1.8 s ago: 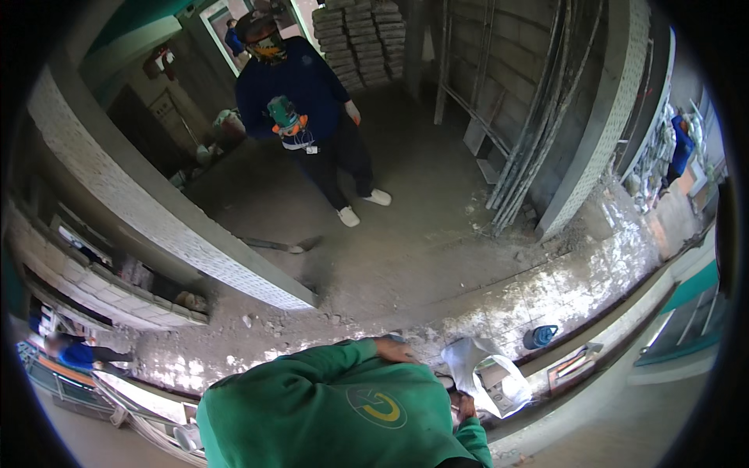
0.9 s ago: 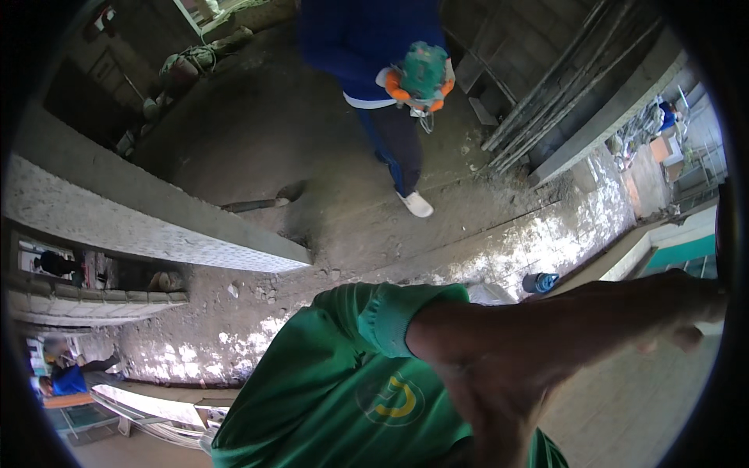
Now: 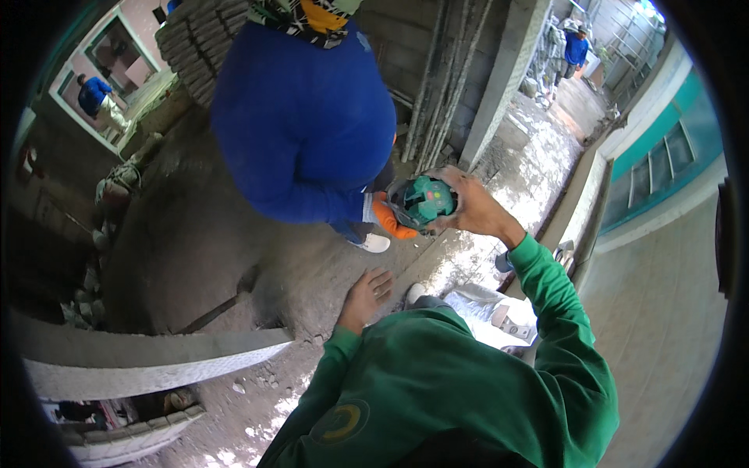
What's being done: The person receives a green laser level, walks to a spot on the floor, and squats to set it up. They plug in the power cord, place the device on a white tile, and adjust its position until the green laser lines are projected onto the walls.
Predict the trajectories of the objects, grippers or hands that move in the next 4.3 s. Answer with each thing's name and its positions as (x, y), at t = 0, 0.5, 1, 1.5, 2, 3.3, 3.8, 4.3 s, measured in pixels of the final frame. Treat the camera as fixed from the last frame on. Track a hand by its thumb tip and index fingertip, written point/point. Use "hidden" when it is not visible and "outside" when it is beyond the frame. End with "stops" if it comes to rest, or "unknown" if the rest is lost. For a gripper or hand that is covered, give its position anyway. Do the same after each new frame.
green laser level: (425, 200) (541, 237) (459, 315) (334, 379) (327, 385) (537, 245) (562, 170) (544, 148)
white power adapter with black cord: (304, 244) (342, 258) (370, 267) (290, 300) (223, 343) (484, 188) (524, 156) (552, 159)
left hand: (364, 270)/(381, 270) (419, 228)/(443, 225) (368, 241)/(383, 232) (309, 292)/(326, 281) (261, 343)/(260, 325) (460, 206)/(461, 213) (504, 155)/(506, 170) (527, 175)/(527, 191)
right hand: (433, 230)/(426, 176) (509, 257)/(526, 199) (556, 296)/(557, 244) (492, 282)/(497, 228) (435, 250)/(409, 205) (533, 282)/(535, 259) (554, 185)/(560, 173) (532, 153)/(553, 150)

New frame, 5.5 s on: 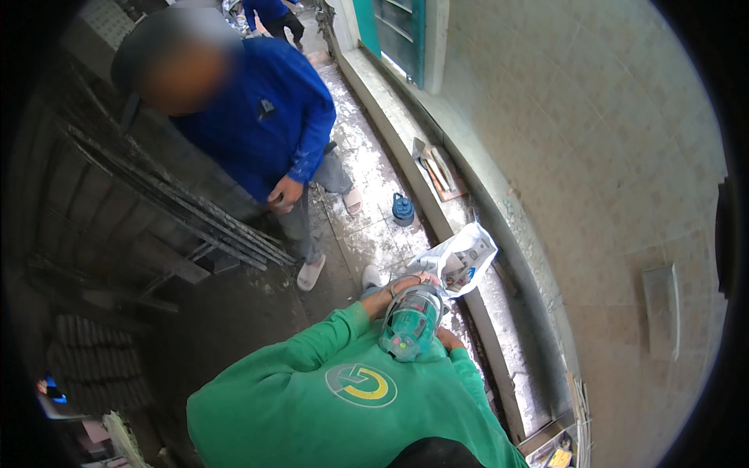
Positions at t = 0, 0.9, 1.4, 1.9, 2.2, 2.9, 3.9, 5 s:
green laser level: (411, 322) (379, 252) (296, 171) (289, 119) (300, 75) (297, 34) (291, 7) (261, 17)
left hand: (426, 268)/(441, 280) (385, 226)/(396, 220) (298, 176)/(316, 169) (284, 134)/(296, 132) (292, 94)/(302, 92) (291, 45)/(299, 42) (290, 16)/(288, 19) (246, 28)/(250, 33)
right hand: (423, 337)/(426, 334) (396, 237)/(402, 219) (277, 160)/(278, 132) (284, 109)/(271, 88) (296, 63)/(283, 51) (297, 29)/(291, 21) (286, 4)/outside (264, 10)/(261, 19)

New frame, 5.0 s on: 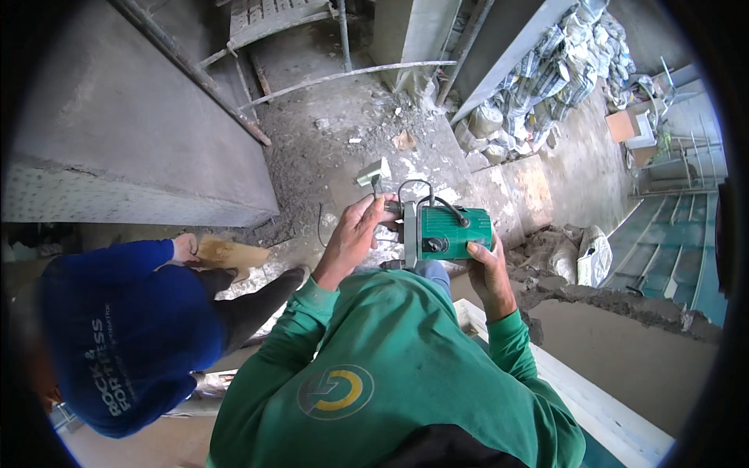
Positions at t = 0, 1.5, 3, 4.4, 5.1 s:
green laser level: (445, 233) (406, 217) (346, 310) (315, 323) (313, 320)
left hand: (382, 199)/(393, 198) (394, 270)/(374, 252) (325, 336)/(345, 299) (304, 336)/(314, 307) (303, 338)/(315, 312)
right hand: (471, 248)/(468, 217) (440, 197)/(389, 163) (323, 304)/(312, 265) (344, 350)/(328, 335) (333, 344)/(324, 341)

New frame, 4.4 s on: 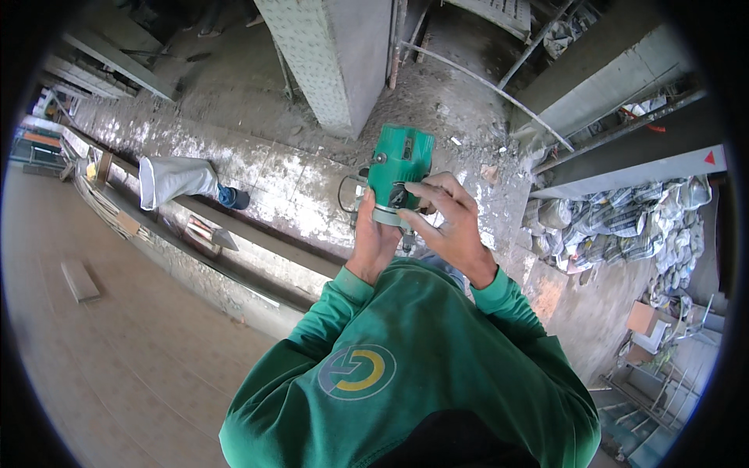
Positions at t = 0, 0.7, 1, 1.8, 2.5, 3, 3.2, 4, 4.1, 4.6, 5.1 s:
green laser level: (398, 178) (395, 176) (394, 176) (367, 156) (373, 160) (394, 170) (395, 170) (374, 156) (374, 155) (368, 159) (367, 155)
left hand: (368, 186)/(395, 175) (364, 189)/(391, 180) (363, 189)/(391, 179) (344, 190)/(375, 168) (343, 183)/(376, 165) (360, 185)/(388, 173) (361, 186)/(389, 173) (338, 174)/(383, 162) (340, 172)/(385, 161) (334, 177)/(388, 161) (343, 173)/(396, 156)
right hand: (406, 214)/(411, 187) (393, 207)/(398, 192) (392, 205)/(398, 192) (382, 195)/(391, 176) (392, 196)/(380, 178) (410, 205)/(394, 187) (401, 205)/(399, 187) (433, 212)/(432, 209) (421, 220)/(422, 216) (377, 239)/(385, 236) (428, 207)/(431, 190)

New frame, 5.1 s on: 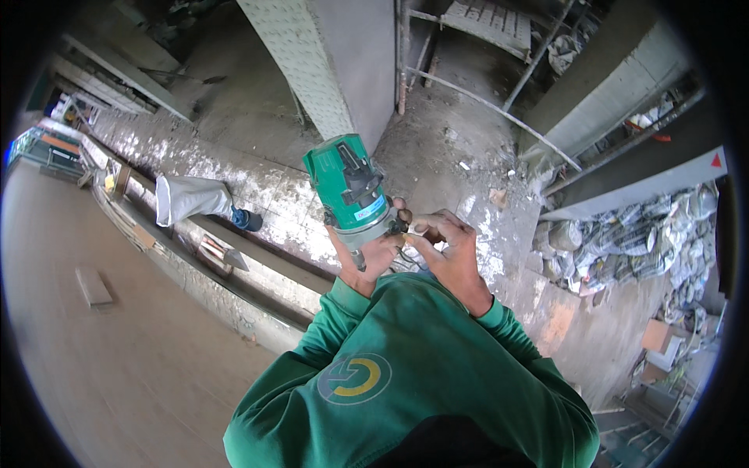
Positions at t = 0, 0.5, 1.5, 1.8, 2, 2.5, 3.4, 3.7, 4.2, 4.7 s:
green laser level: (350, 191) (345, 186) (199, 174) (167, 151) (158, 140) (169, 99) (155, 99) (154, 99) (148, 101) (134, 114)
left hand: (330, 207)/(379, 190) (373, 221)/(398, 201) (199, 193)/(211, 162) (168, 165)/(178, 139) (155, 160)/(168, 132) (149, 119)/(160, 114) (140, 117)/(157, 104) (138, 117)/(154, 103) (136, 119)/(152, 102) (142, 109)/(150, 92)
right hand: (407, 240)/(409, 223) (403, 228)/(394, 208) (227, 189)/(218, 175) (185, 162)/(178, 149) (179, 144)/(171, 133) (169, 105)/(175, 106) (165, 98)/(163, 95) (165, 99)/(165, 97) (164, 92)/(167, 96) (156, 91)/(157, 91)

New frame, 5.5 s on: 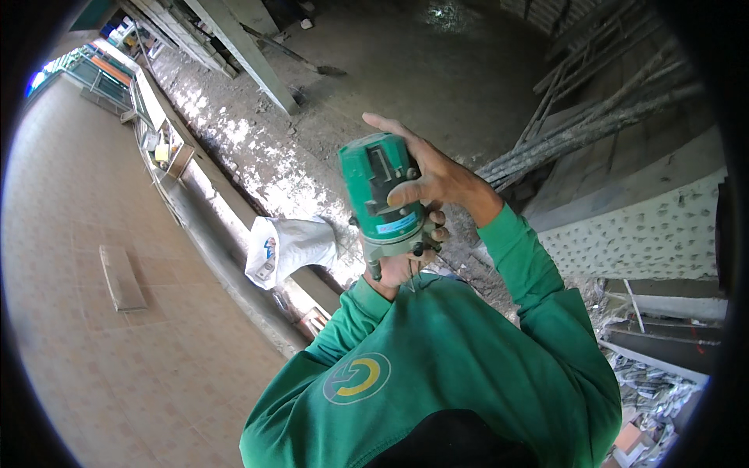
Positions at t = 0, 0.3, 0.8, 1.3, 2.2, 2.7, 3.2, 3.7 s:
green laser level: (384, 193) (392, 190) (384, 191) (359, 203) (379, 230) (380, 228) (381, 231) (388, 241)
left hand: (381, 205)/(429, 201) (369, 197)/(425, 195) (367, 203)/(402, 198) (357, 217)/(383, 214) (371, 219)/(399, 211) (375, 228)/(395, 216) (374, 232)/(394, 219) (376, 231)/(399, 223)
right hand: (388, 204)/(370, 124) (385, 188)/(384, 128) (361, 203)/(393, 128) (355, 237)/(374, 150) (432, 216)/(421, 206) (428, 214)/(419, 204) (425, 221)/(419, 212) (429, 238)/(424, 224)

